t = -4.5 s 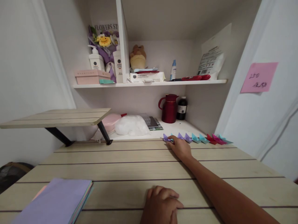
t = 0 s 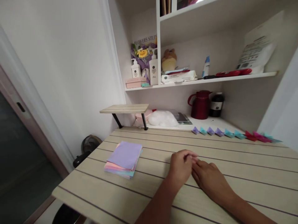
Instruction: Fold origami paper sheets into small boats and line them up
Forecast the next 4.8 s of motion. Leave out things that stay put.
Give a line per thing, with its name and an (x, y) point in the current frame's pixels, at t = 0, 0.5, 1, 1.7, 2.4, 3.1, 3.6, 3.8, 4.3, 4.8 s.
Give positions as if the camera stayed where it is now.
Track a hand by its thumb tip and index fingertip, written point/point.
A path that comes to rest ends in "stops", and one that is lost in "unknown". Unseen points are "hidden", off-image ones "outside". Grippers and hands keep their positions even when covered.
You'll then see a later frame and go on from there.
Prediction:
purple origami paper sheet: (125, 154) (125, 154) (128, 154) (126, 154) (127, 154) (127, 153) (128, 151) (127, 152) (126, 153) (129, 190)
left hand: (190, 159)/(201, 159) (133, 146)/(140, 143) (135, 157)/(134, 153) (136, 164)/(138, 152) (136, 165)/(139, 152) (133, 163)/(137, 151) (133, 165)/(137, 152) (131, 163)/(135, 152) (124, 158)/(126, 155) (124, 166)/(130, 160)
right hand: (194, 169)/(188, 167) (189, 172)/(182, 166) stops

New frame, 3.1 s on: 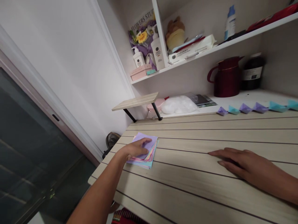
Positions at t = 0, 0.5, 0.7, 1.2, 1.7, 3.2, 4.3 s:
purple origami paper sheet: (144, 145) (143, 144) (143, 144) (144, 145) (152, 181) (278, 175) (251, 144)
left hand: (149, 154)/(152, 142) (150, 156)/(152, 143) (147, 154)/(151, 143) (141, 150)/(142, 147) (141, 157)/(146, 152) (207, 167)/(217, 173) (220, 155)/(218, 143)
right hand: (220, 162)/(209, 155) (220, 162)/(209, 154) (220, 162)/(209, 155) (219, 161)/(208, 154) (219, 161)/(209, 155) (244, 178)/(215, 145) (246, 138)/(244, 126)

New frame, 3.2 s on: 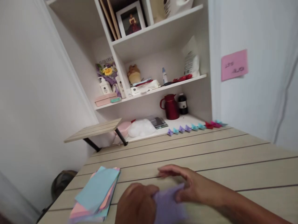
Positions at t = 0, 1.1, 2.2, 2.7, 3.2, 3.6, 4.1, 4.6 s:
purple origami paper sheet: (169, 204) (177, 172) (167, 164) (166, 168) (164, 176) (161, 176) (167, 176) (169, 171)
left hand: (153, 201)/(160, 205) (166, 181)/(165, 168) (159, 171)/(158, 168) (159, 173)/(154, 169) (156, 171)/(148, 163) (156, 173)/(152, 164) (159, 175)/(156, 168) (174, 196)/(178, 181)
right hand: (177, 203)/(161, 172) (179, 160)/(180, 149) (176, 172)/(174, 165) (174, 171)/(174, 153) (174, 167)/(170, 156) (179, 180)/(167, 157) (180, 178)/(174, 181) (184, 167)/(174, 161)

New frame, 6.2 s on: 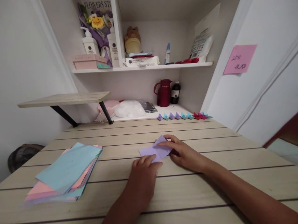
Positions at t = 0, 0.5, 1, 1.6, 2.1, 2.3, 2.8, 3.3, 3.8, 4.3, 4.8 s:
purple origami paper sheet: (156, 151) (158, 156) (157, 155) (158, 154) (159, 156) (161, 158) (161, 159) (155, 151) (165, 162) (165, 158) (165, 164)
left hand: (155, 173)/(164, 165) (156, 173)/(167, 168) (153, 174)/(166, 162) (154, 175)/(166, 164) (154, 173)/(167, 166) (160, 173)/(165, 166) (162, 172)/(164, 169) (152, 154)/(151, 158) (145, 154)/(145, 168) (145, 157)/(150, 157) (139, 159)/(144, 159)
right hand: (174, 155)/(158, 146) (171, 160)/(169, 159) (164, 154)/(167, 152) (171, 140)/(169, 144) (166, 154)/(165, 146) (169, 159)/(164, 151) (168, 158)/(161, 153) (169, 164)/(157, 143) (168, 160)/(170, 159) (166, 152)/(168, 154) (166, 160)/(166, 159)

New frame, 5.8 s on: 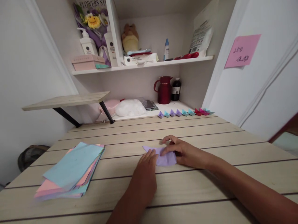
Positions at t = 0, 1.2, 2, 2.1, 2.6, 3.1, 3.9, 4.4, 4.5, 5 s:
purple origami paper sheet: (162, 156) (153, 156) (162, 151) (161, 150) (157, 153) (161, 154) (167, 164) (163, 165) (162, 166) (166, 162)
left hand: (150, 171)/(158, 156) (149, 179)/(163, 162) (157, 157)/(151, 149) (159, 155)/(155, 154) (156, 161)/(153, 162) (151, 155)/(148, 165) (156, 157)/(153, 170) (156, 158)/(155, 160) (153, 157)/(155, 160) (156, 158)/(151, 170)
right hand: (173, 159)/(163, 159) (158, 151)/(155, 147) (160, 148)/(166, 150) (160, 148)/(165, 149) (178, 132)/(170, 132) (176, 140)/(163, 137) (178, 164)/(163, 150) (183, 178)/(163, 155) (182, 181)/(161, 154) (181, 165)/(166, 132)

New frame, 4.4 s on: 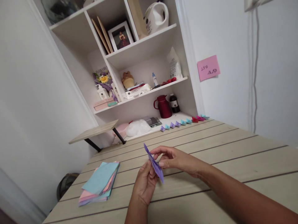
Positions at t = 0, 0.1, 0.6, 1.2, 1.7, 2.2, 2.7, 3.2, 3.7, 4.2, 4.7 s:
purple origami paper sheet: (155, 164) (155, 165) (157, 162) (159, 163) (163, 164) (171, 171) (173, 176) (177, 181) (183, 182) (182, 191) outside
left hand: (152, 161)/(154, 164) (151, 161)/(154, 164) (152, 161)/(151, 171) (151, 160)/(152, 171) (155, 162)/(155, 172) (158, 165)/(156, 159) (160, 174)/(168, 163) (161, 178)/(173, 172) (170, 180)/(180, 181) (168, 183)/(177, 174) outside/(195, 219)
right hand: (160, 166)/(152, 156) (160, 168)/(151, 156) (160, 159)/(154, 141) (162, 159)/(155, 143) (165, 168)/(160, 157) (171, 172)/(169, 165) (173, 172)/(171, 168) (179, 177)/(167, 167) (174, 170)/(182, 175) (194, 203)/(179, 188) outside/(198, 219)

